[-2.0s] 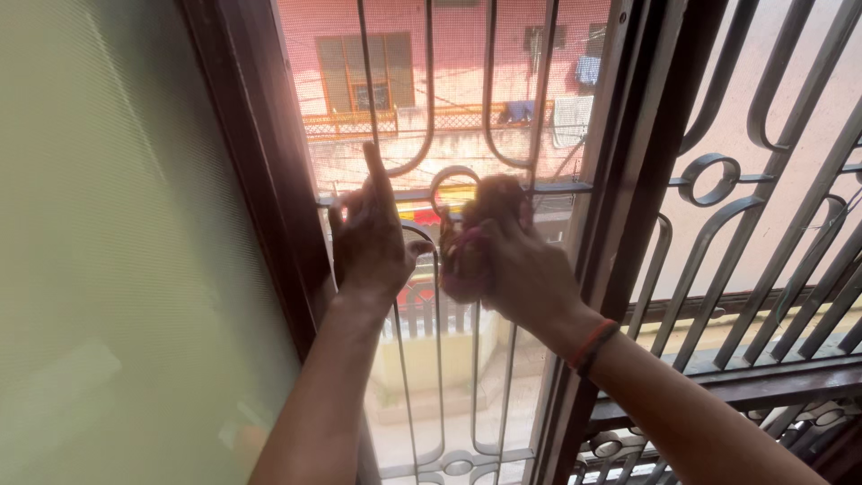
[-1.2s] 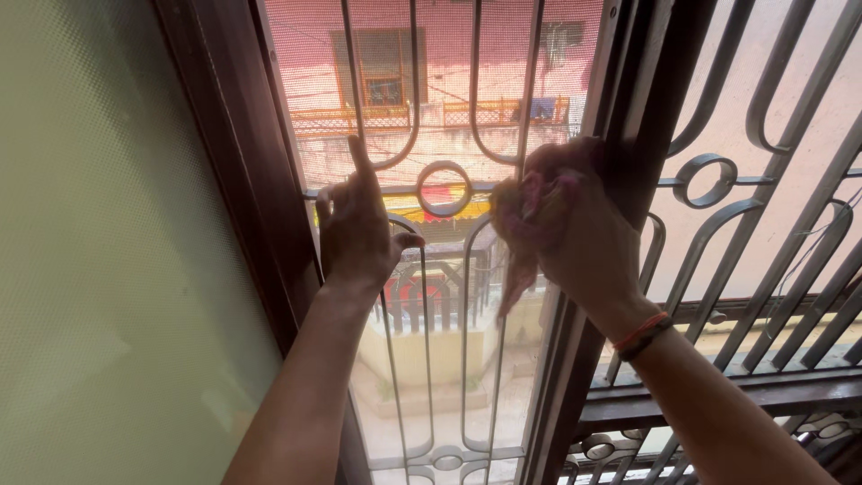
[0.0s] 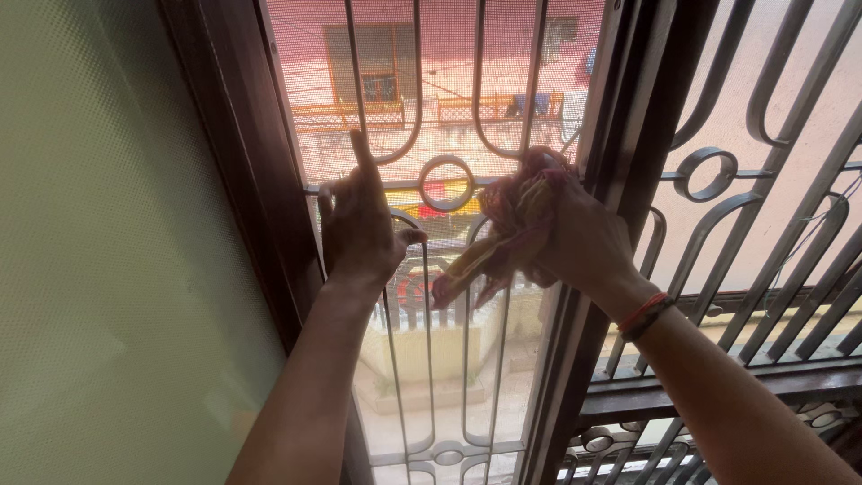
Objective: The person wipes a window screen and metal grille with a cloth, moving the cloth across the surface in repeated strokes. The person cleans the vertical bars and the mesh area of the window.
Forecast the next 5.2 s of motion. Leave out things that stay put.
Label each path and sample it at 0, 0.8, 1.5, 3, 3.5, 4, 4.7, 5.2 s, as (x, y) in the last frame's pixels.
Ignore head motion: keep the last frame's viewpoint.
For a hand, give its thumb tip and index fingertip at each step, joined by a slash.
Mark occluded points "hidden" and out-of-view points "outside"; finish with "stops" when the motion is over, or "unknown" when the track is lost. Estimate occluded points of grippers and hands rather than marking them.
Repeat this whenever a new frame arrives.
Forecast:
pink and yellow cleaning cloth: (519, 218) (534, 225) (475, 248) (501, 257) (489, 272) (521, 222) (482, 235) (483, 242)
right hand: (513, 225)/(538, 176) (530, 216)/(552, 186) (473, 255)/(487, 213) (507, 247)/(512, 216) (476, 277)/(476, 242) (505, 228)/(509, 216) (475, 231)/(491, 182) (480, 239)/(488, 178)

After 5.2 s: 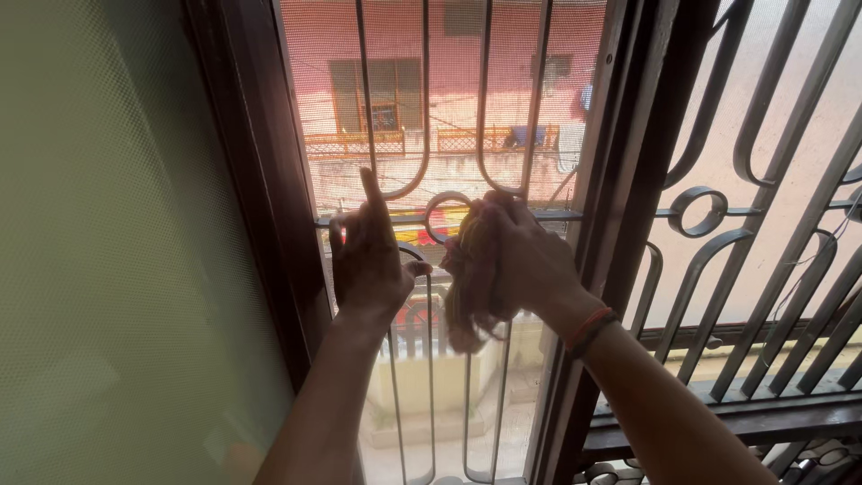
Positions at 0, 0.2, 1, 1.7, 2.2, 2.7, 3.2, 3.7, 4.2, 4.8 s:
pink and yellow cleaning cloth: (474, 267) (475, 273) (483, 279) (532, 261) (487, 284) (473, 273) (528, 273) (480, 271) (496, 270) (501, 261)
right hand: (472, 264)/(479, 205) (485, 273)/(483, 215) (481, 270)/(486, 239) (520, 256)/(542, 218) (489, 278)/(493, 252) (460, 264)/(480, 224) (516, 262)/(548, 234) (479, 258)/(502, 209) (495, 256)/(497, 218) (494, 255)/(487, 251)

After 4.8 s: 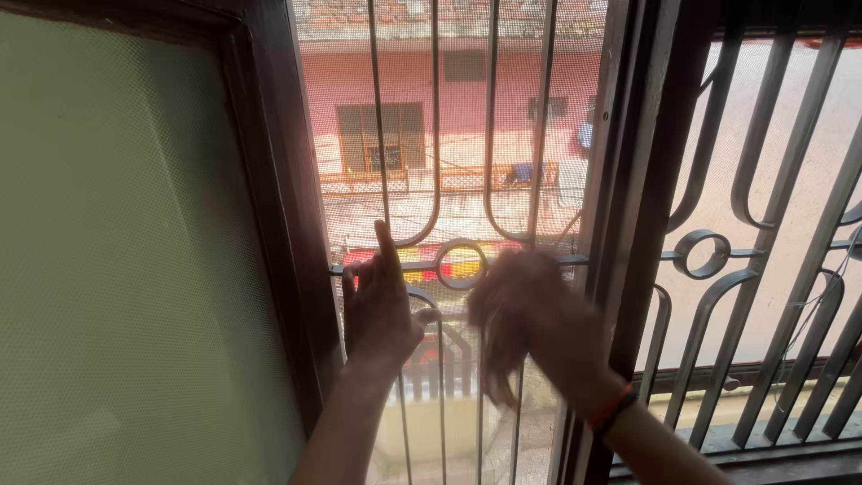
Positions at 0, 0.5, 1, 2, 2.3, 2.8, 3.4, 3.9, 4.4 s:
pink and yellow cleaning cloth: (505, 307) (478, 272) (452, 284) (472, 268) (475, 264) (478, 260) (490, 277) (478, 278) (485, 272)
left hand: (437, 311)/(376, 225) (445, 309)/(378, 229) (426, 292)/(377, 224) (438, 283)/(389, 228) (438, 280)/(388, 230) (437, 283)/(412, 243) (445, 301)/(405, 243) (421, 299)/(405, 246) (450, 289)/(383, 232)
right hand: (499, 301)/(493, 297) (434, 307)/(449, 263) (431, 292)/(450, 280) (434, 304)/(430, 268) (441, 295)/(429, 269) (451, 312)/(430, 273) (435, 324)/(424, 275) (439, 321)/(421, 274) (445, 301)/(428, 278)

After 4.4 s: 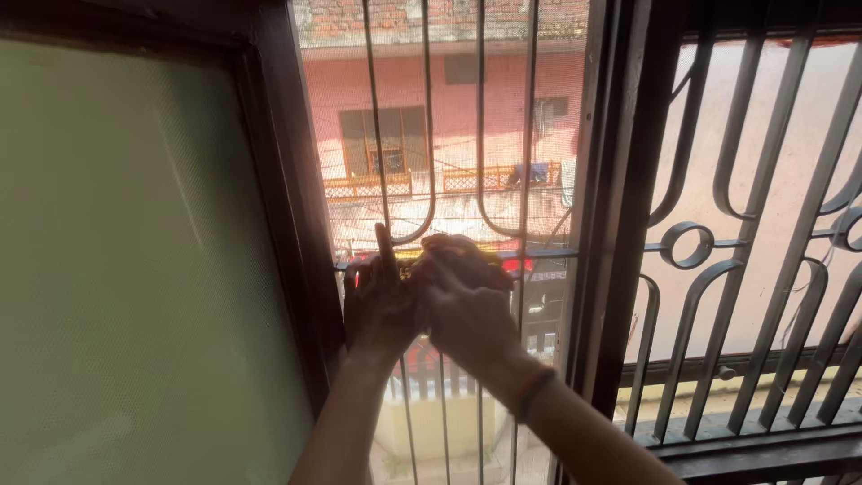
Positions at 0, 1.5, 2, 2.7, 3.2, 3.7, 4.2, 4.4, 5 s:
pink and yellow cleaning cloth: (465, 264) (478, 274) (475, 287) (482, 320) (487, 243) (466, 271) (485, 263) (468, 275) (510, 265)
left hand: (436, 281)/(373, 228) (423, 291)/(372, 229) (408, 283)/(367, 228) (433, 309)/(373, 224) (432, 309)/(372, 224) (429, 310)/(373, 227) (433, 308)/(374, 227) (441, 302)/(374, 227) (439, 311)/(381, 225)
right hand: (428, 290)/(412, 269) (466, 264)/(492, 226) (472, 284)/(488, 239) (501, 311)/(486, 278) (440, 278)/(457, 230) (446, 293)/(436, 280) (483, 263)/(469, 246) (463, 281)/(450, 254) (495, 265)/(505, 240)

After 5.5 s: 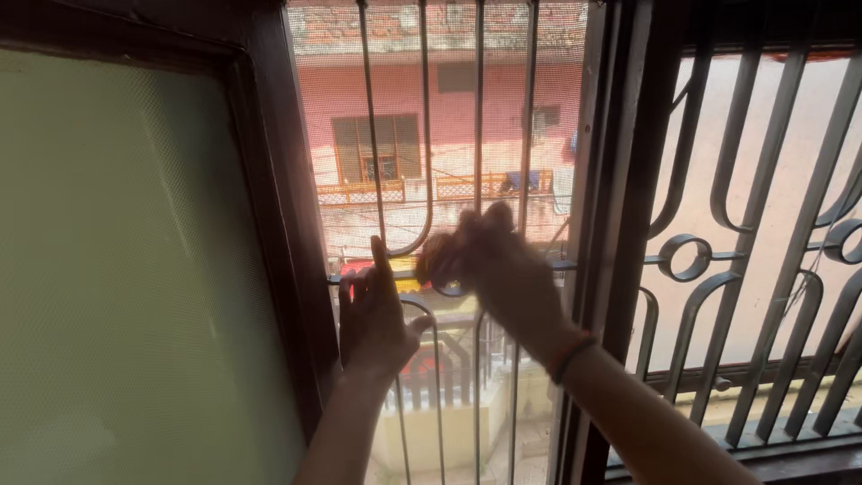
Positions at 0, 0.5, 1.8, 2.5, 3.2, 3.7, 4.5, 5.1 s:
pink and yellow cleaning cloth: (465, 251) (441, 304) (571, 223) (549, 264) (543, 260) (508, 274) (507, 274) (501, 275)
right hand: (458, 263)/(453, 252) (440, 310)/(427, 290) (563, 239)/(574, 218) (549, 272)/(546, 236) (525, 272)/(518, 255) (481, 281)/(503, 264) (485, 285)/(500, 259) (499, 307)/(507, 270)

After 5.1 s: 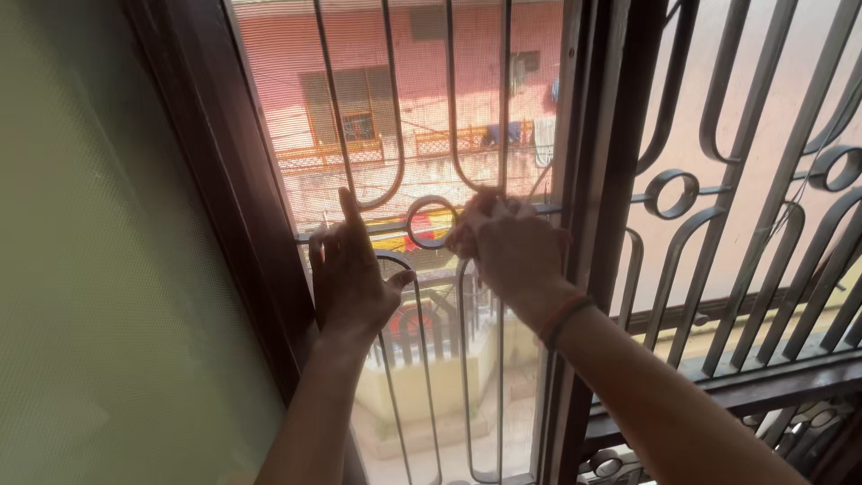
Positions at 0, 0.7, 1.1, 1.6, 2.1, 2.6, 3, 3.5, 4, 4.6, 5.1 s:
pink and yellow cleaning cloth: (478, 226) (554, 200) (586, 244) (585, 186) (592, 114) (567, 179) (571, 216) (569, 163) (564, 143) (602, 123) (621, 123)
left hand: (416, 277)/(343, 191) (411, 276)/(338, 190) (408, 273)/(334, 190) (499, 266)/(469, 183) (508, 243)/(501, 179) (502, 251)/(492, 192) (502, 250)/(504, 168) (504, 258)/(501, 157) (504, 255)/(500, 157) (498, 256)/(498, 165) (495, 259)/(492, 167)
right hand: (477, 259)/(484, 220) (534, 214)/(547, 182) (561, 255)/(567, 241) (551, 210)/(566, 169) (577, 129)/(586, 110) (561, 213)/(553, 177) (554, 233)/(557, 206) (541, 187)/(554, 168) (544, 163)/(558, 141) (568, 163)/(578, 119) (607, 134)/(632, 88)

